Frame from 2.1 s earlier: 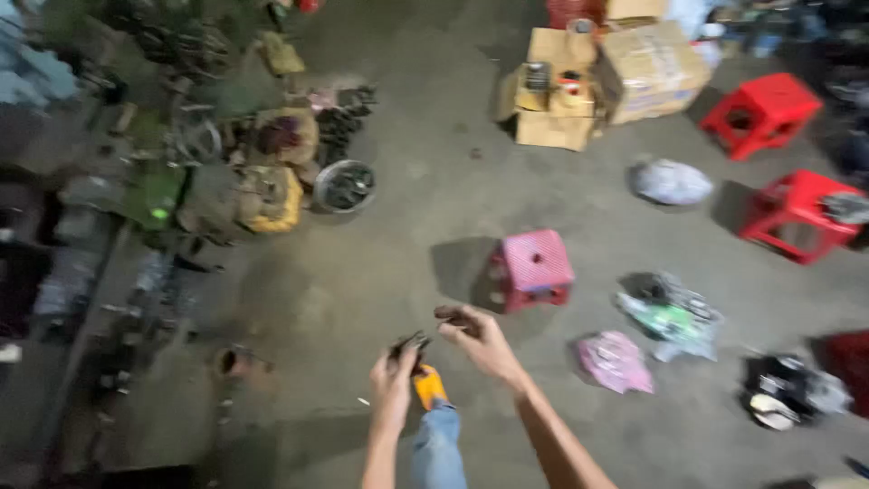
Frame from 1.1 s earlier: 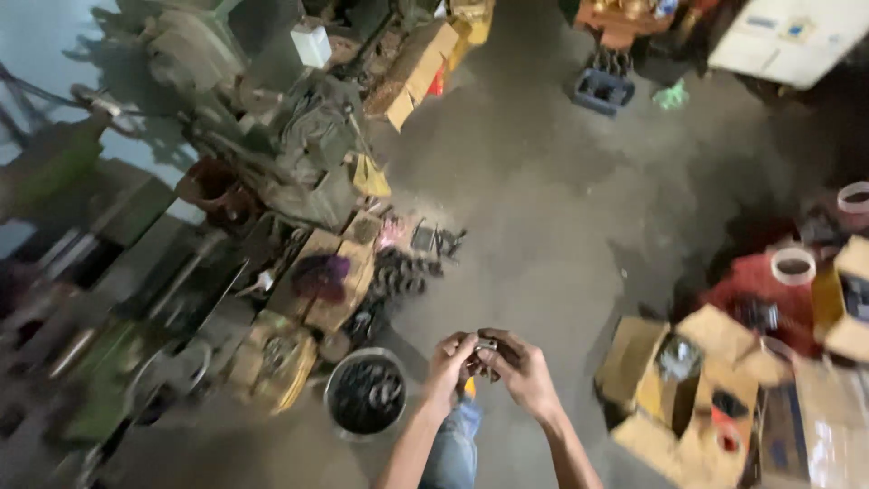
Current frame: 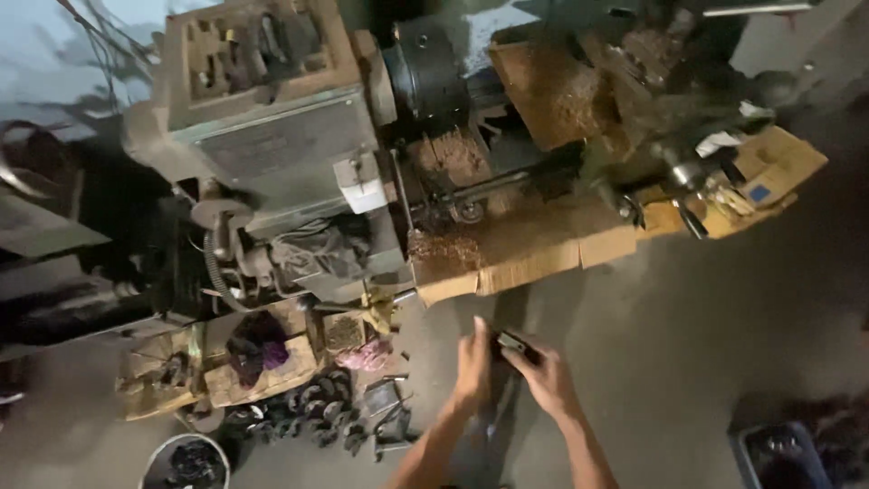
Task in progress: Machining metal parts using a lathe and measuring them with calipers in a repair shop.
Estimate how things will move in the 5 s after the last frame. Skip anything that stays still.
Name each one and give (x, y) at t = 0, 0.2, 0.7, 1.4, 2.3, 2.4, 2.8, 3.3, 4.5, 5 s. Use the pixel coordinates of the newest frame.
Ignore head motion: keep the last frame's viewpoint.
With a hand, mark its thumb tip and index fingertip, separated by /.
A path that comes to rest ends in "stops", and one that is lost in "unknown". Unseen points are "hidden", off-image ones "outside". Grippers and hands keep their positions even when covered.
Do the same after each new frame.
T-handle chuck key: (402, 190) (402, 190) (402, 190) (396, 62) (424, 5) (420, 9) (422, 18) (415, 38) (420, 49) (423, 30)
small steel pin: (513, 344) (520, 256) (505, 196) (532, 137) outside outside (496, 133) (461, 70) hidden hidden
left hand: (488, 325)/(503, 342) (464, 245)/(470, 257) (426, 220)/(430, 243) (413, 57)/(400, 68) outside outside/(402, 0) (443, 2)/outside (410, 37)/(401, 34) (503, 44)/outside (385, 38)/(394, 23)
right hand: (508, 351)/(508, 336) (513, 264)/(511, 259) (503, 209)/(500, 214) (534, 139)/(518, 150) outside outside (494, 140)/(489, 145) (461, 88)/(454, 87) (509, 42)/(500, 52) outside

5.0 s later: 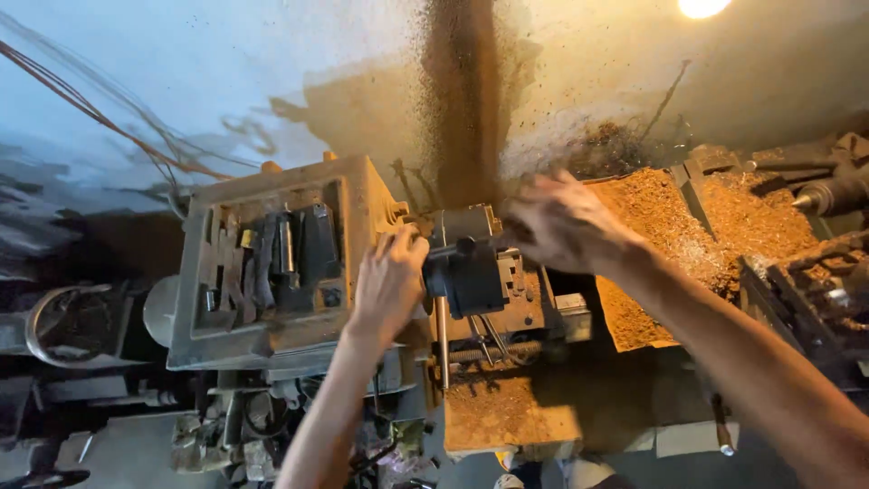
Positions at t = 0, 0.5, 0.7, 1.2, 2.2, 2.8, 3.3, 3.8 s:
T-handle chuck key: (459, 249) (464, 243) (469, 252) (523, 273) (448, 355) stops
dark emery cloth strip: hidden hidden hidden hidden hidden (277, 251) (531, 243) (599, 279)
left hand: (406, 268)/(419, 250) (448, 210)/(430, 207) (458, 208)/(432, 202) (484, 306)/(474, 275) (508, 389)/(510, 376) (372, 394)/(363, 394) (387, 386)/(382, 400) (611, 328)/(578, 304)
right hand: (495, 231)/(507, 211) (490, 281)/(498, 284) (484, 289)/(490, 286) (592, 259)/(581, 255) unknown

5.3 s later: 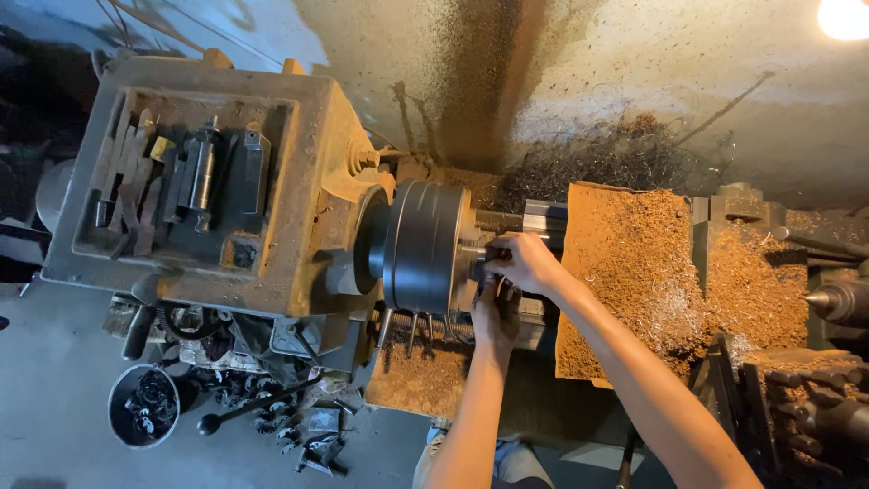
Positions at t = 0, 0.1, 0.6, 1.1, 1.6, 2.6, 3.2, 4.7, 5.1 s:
dark emery cloth strip: (482, 265) (483, 266) (486, 262) (484, 263) (484, 263) (485, 267) (491, 269) (307, 347) (108, 145)
left hand: (487, 277)/(496, 268) (488, 277)/(494, 267) (486, 279)/(490, 265) (485, 278)/(490, 263) (484, 281)/(488, 267) (484, 280)/(492, 268) (490, 288)/(499, 279) (278, 358)/(278, 353) (167, 169)/(148, 154)
right hand: (489, 269)/(487, 248) (488, 269)/(489, 247) (487, 266)/(485, 245) (487, 268)/(485, 244) (486, 270)/(485, 244) (490, 269)/(489, 250) (495, 278)/(493, 260) (362, 346)/(363, 352) (305, 398)/(301, 395)

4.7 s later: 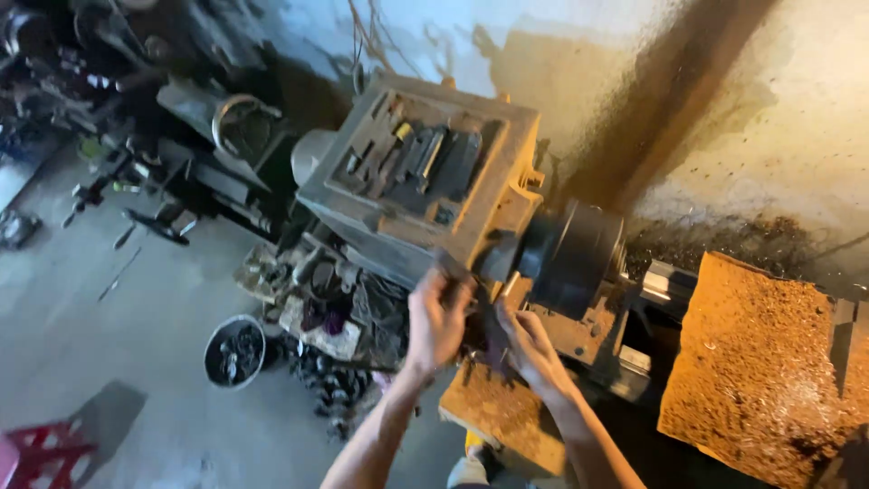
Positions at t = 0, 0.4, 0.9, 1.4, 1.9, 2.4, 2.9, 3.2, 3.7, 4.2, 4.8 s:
T-handle chuck key: (509, 287) (509, 287) (509, 287) (479, 363) (577, 209) (618, 198) (627, 204) (639, 201) (649, 202) (650, 203) (653, 219)
small steel pin: (615, 270) (615, 270) (615, 270) (615, 270) (615, 270) (615, 270) (615, 270) (608, 278) (625, 291) (618, 280) (608, 272)
dark emery cloth strip: (472, 292) (387, 113) hidden hidden hidden hidden hidden hidden hidden hidden hidden
left hand: (466, 282)/(467, 279) (414, 138)/(405, 126) (530, 373)/(519, 364) (470, 392)/(458, 388) (575, 168)/(556, 184) (625, 213)/(594, 169) (620, 219)/(578, 215) (624, 216)/(587, 219) (629, 217)/(593, 213) (630, 217)/(590, 218) (633, 230)/(595, 218)
right hand: (507, 312)/(499, 322) (455, 335)/(447, 334) (552, 445)/(549, 443) (582, 421)/(575, 418) (644, 417)/(636, 409) (698, 411)/(695, 400) (743, 225)/(743, 218) (611, 289)/(611, 277) (636, 295)/(631, 283) (623, 288)/(629, 274) (629, 281)/(631, 269)

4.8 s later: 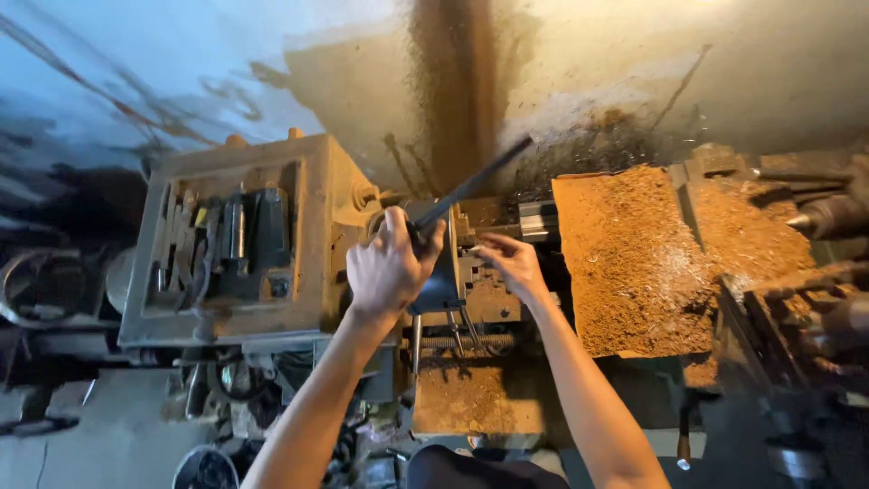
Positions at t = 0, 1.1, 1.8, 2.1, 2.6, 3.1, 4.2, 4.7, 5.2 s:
T-handle chuck key: (445, 206) (455, 396) (424, 347) (416, 342) stops
dark emery cloth strip: hidden hidden hidden hidden (185, 260) (528, 242) (488, 260) stops
left hand: (435, 224)/(400, 228) (441, 409)/(440, 395) (447, 327)/(445, 331) (434, 387)/(432, 370) (324, 421)/(321, 415) (334, 362)/(329, 363) (496, 266)/(505, 255) stops
right hand: (488, 247)/(487, 233) (470, 399)/(466, 387) (526, 421)/(523, 411) (353, 328)/(347, 318) (208, 268)/(197, 265) (539, 239)/(540, 233) (491, 258)/(488, 234) stops

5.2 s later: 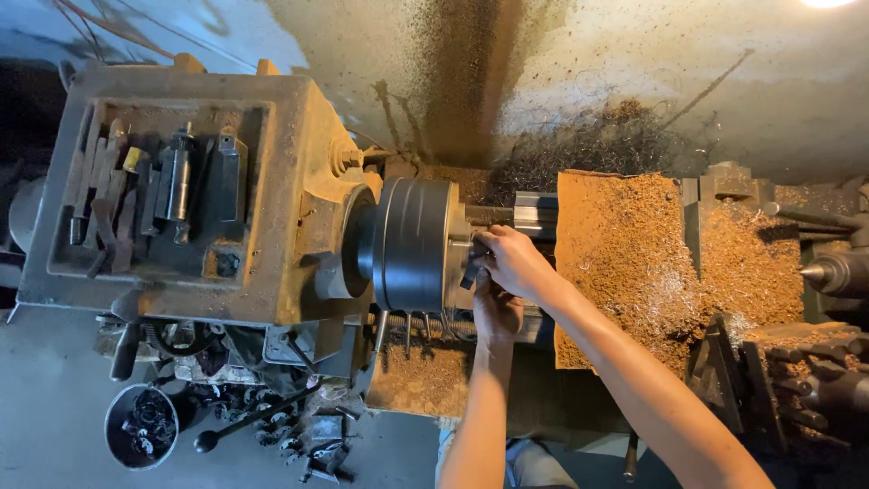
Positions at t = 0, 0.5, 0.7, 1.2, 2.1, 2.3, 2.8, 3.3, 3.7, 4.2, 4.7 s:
dark emery cloth strip: (474, 262) (473, 265) (473, 265) (474, 266) (476, 274) (494, 333) (492, 353) (509, 352) (487, 389) (336, 432) outside
lathe switch lever: (300, 353) (300, 353) (300, 353) (300, 353) (300, 353) (300, 353) (278, 350) (288, 359) stops
left hand: (481, 269)/(491, 258) (485, 268)/(496, 260) (483, 268)/(496, 260) (491, 270)/(498, 261) (486, 278)/(500, 271) (481, 358)/(480, 350) (291, 362)/(278, 350) (478, 426)/(479, 406) (485, 418)/(481, 386) (307, 437)/(303, 415) (1, 174)/outside
right hand: (480, 264)/(477, 236) (482, 262)/(480, 235) (485, 262)/(481, 236) (484, 261)/(481, 240) (491, 274)/(490, 259) (505, 323)/(508, 311) (521, 353)/(511, 359) (535, 354)/(519, 360) (505, 389)/(488, 396) (368, 422)/(350, 430) (352, 420)/(349, 427)

